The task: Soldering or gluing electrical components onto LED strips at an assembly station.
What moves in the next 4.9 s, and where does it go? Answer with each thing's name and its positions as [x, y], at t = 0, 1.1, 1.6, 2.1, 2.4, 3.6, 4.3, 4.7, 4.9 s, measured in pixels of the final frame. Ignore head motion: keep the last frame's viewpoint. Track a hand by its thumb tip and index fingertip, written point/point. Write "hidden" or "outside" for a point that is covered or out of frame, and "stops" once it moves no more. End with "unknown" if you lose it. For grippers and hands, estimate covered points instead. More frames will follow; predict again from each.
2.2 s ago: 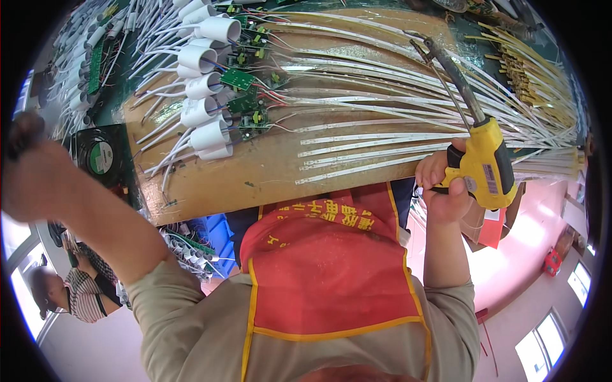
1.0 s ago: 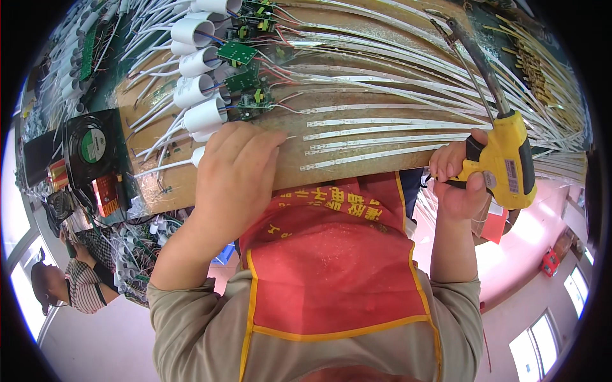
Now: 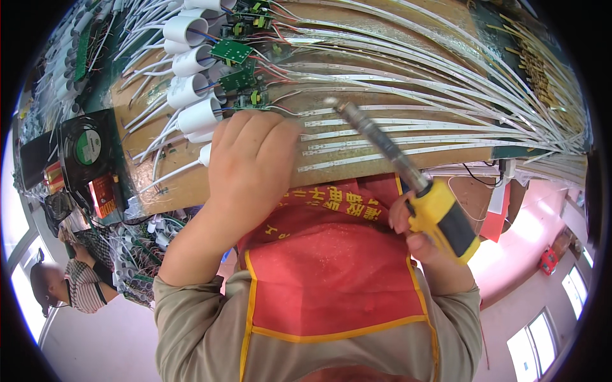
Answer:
yellow soldering gun: [432, 205] [406, 200] [413, 204] [409, 203] [409, 204] [411, 208] [407, 204] [413, 207] [414, 206]
right hand: [405, 241]/[400, 210] [380, 234]/[389, 233] [386, 237]/[389, 233] [382, 234]/[386, 231] [381, 235]/[384, 229] [383, 239]/[384, 231] [380, 238]/[386, 232] [385, 239]/[391, 235] [386, 238]/[393, 235]

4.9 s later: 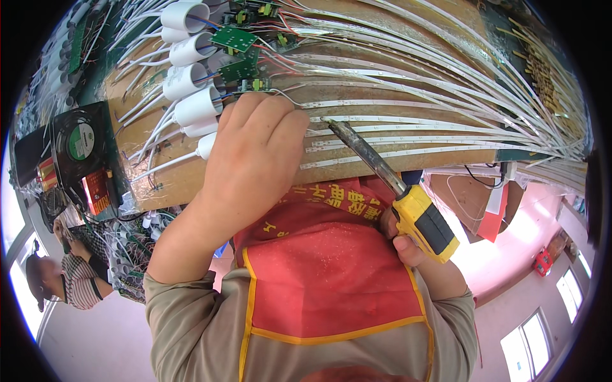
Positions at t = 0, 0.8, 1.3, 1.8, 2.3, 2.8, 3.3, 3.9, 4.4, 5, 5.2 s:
yellow soldering gun: [416, 206] [414, 205] [416, 204] [415, 205] [420, 211] [492, 191] [514, 168] [512, 164] [510, 163] [508, 160] [509, 158]
white end cap with cable and green circuit board: [206, 146] [204, 147] [206, 147] [206, 148] [207, 148] [206, 148] [206, 147] [189, 127] [174, 110] [207, 106] [221, 105]
right hand: [387, 238]/[393, 235] [385, 235]/[391, 234] [386, 234]/[390, 232] [385, 237]/[392, 236] [389, 242]/[394, 233] [459, 229]/[459, 159] [486, 195]/[481, 132] [485, 195]/[479, 134] [484, 193]/[478, 131] stops

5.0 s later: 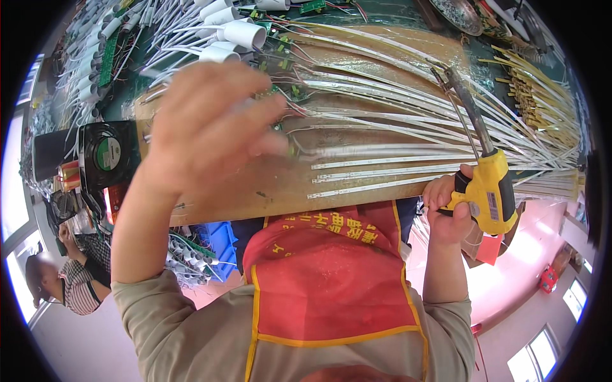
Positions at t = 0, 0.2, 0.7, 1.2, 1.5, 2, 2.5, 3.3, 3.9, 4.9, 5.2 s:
yellow soldering gun: [489, 180] [490, 178] [487, 181] [489, 179] [491, 177] [442, 228] [418, 243] [421, 234] [419, 233] [410, 225] [415, 228]
white end cap with cable and green circuit board: hidden hidden hidden [107, 50] [217, 179] [222, 173] stops
left hand: [269, 121]/[272, 89] [245, 11]/outside [254, 0]/outside [88, 58]/[95, 30] [279, 209]/[296, 186] [296, 174]/[307, 166] [298, 178]/[305, 171] [290, 184]/[304, 166] stops
right hand: [466, 210]/[460, 158] [467, 210]/[460, 157] [465, 211]/[456, 157] [467, 211]/[458, 155] [467, 208]/[458, 155] [415, 258]/[408, 235] [390, 267]/[397, 264] [397, 267]/[402, 263] [395, 264]/[401, 262] [396, 266]/[393, 232] [395, 269]/[396, 241]

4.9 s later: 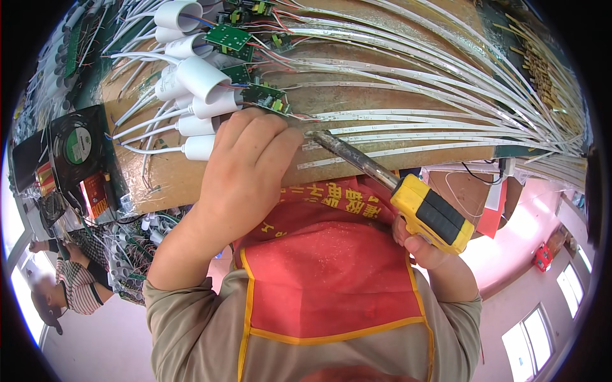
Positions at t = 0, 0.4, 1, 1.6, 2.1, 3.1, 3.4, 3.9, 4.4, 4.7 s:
yellow soldering gun: [416, 199] [421, 201] [422, 201] [422, 204] [427, 205] [427, 208] [436, 220] [456, 138] stops
right hand: [401, 245]/[396, 205] [400, 248]/[399, 215] [401, 251]/[400, 208] [399, 243]/[404, 239] [400, 245]/[405, 237] [399, 246]/[407, 241] [408, 251]/[409, 236] [422, 209]/[396, 120] [417, 208]/[396, 119] [413, 210]/[397, 119]

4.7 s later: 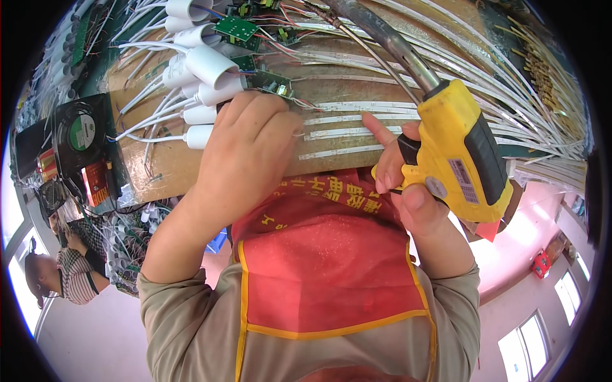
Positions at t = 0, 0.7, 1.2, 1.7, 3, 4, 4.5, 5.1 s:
yellow soldering gun: [451, 132] [448, 130] [448, 131] [446, 131] [411, 207] [423, 213] stops
right hand: [412, 199]/[397, 112] [409, 195]/[400, 113] [409, 196]/[397, 112] [405, 192]/[398, 108] [385, 243]/[380, 214] [395, 242]/[398, 231] stops

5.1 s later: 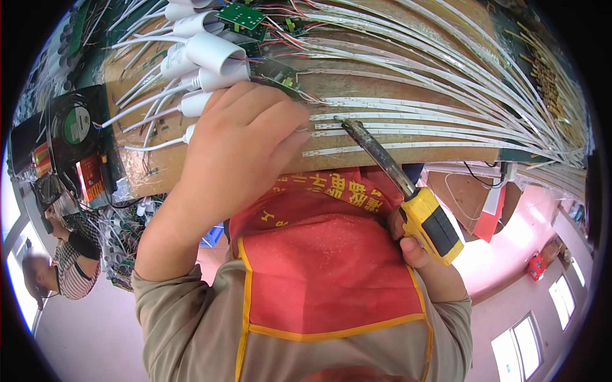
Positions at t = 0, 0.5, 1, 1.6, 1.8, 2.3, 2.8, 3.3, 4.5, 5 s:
yellow soldering gun: [423, 211] [421, 211] [421, 211] [421, 212] [420, 214] [410, 206] [458, 203] [513, 155] [503, 160] [500, 154]
white end cap with cable and green circuit board: [190, 135] [189, 134] [188, 138] [197, 134] [197, 135] [199, 134] [198, 134] [200, 133] [194, 127] [210, 138]
left hand: [294, 135]/[295, 122] [289, 130]/[293, 121] [289, 130]/[290, 121] [295, 125]/[304, 116] [294, 125]/[303, 118] [295, 128]/[304, 119] [297, 125]/[305, 118] [295, 132]/[302, 124] [290, 126]/[304, 105] outside
right hand: [395, 239]/[400, 232] [393, 240]/[399, 233] [391, 239]/[399, 236] [393, 241]/[395, 234] [391, 244]/[388, 225] [384, 239]/[387, 227] [428, 242]/[425, 197] [485, 188]/[475, 121] [476, 196]/[469, 125] [472, 186]/[468, 122]

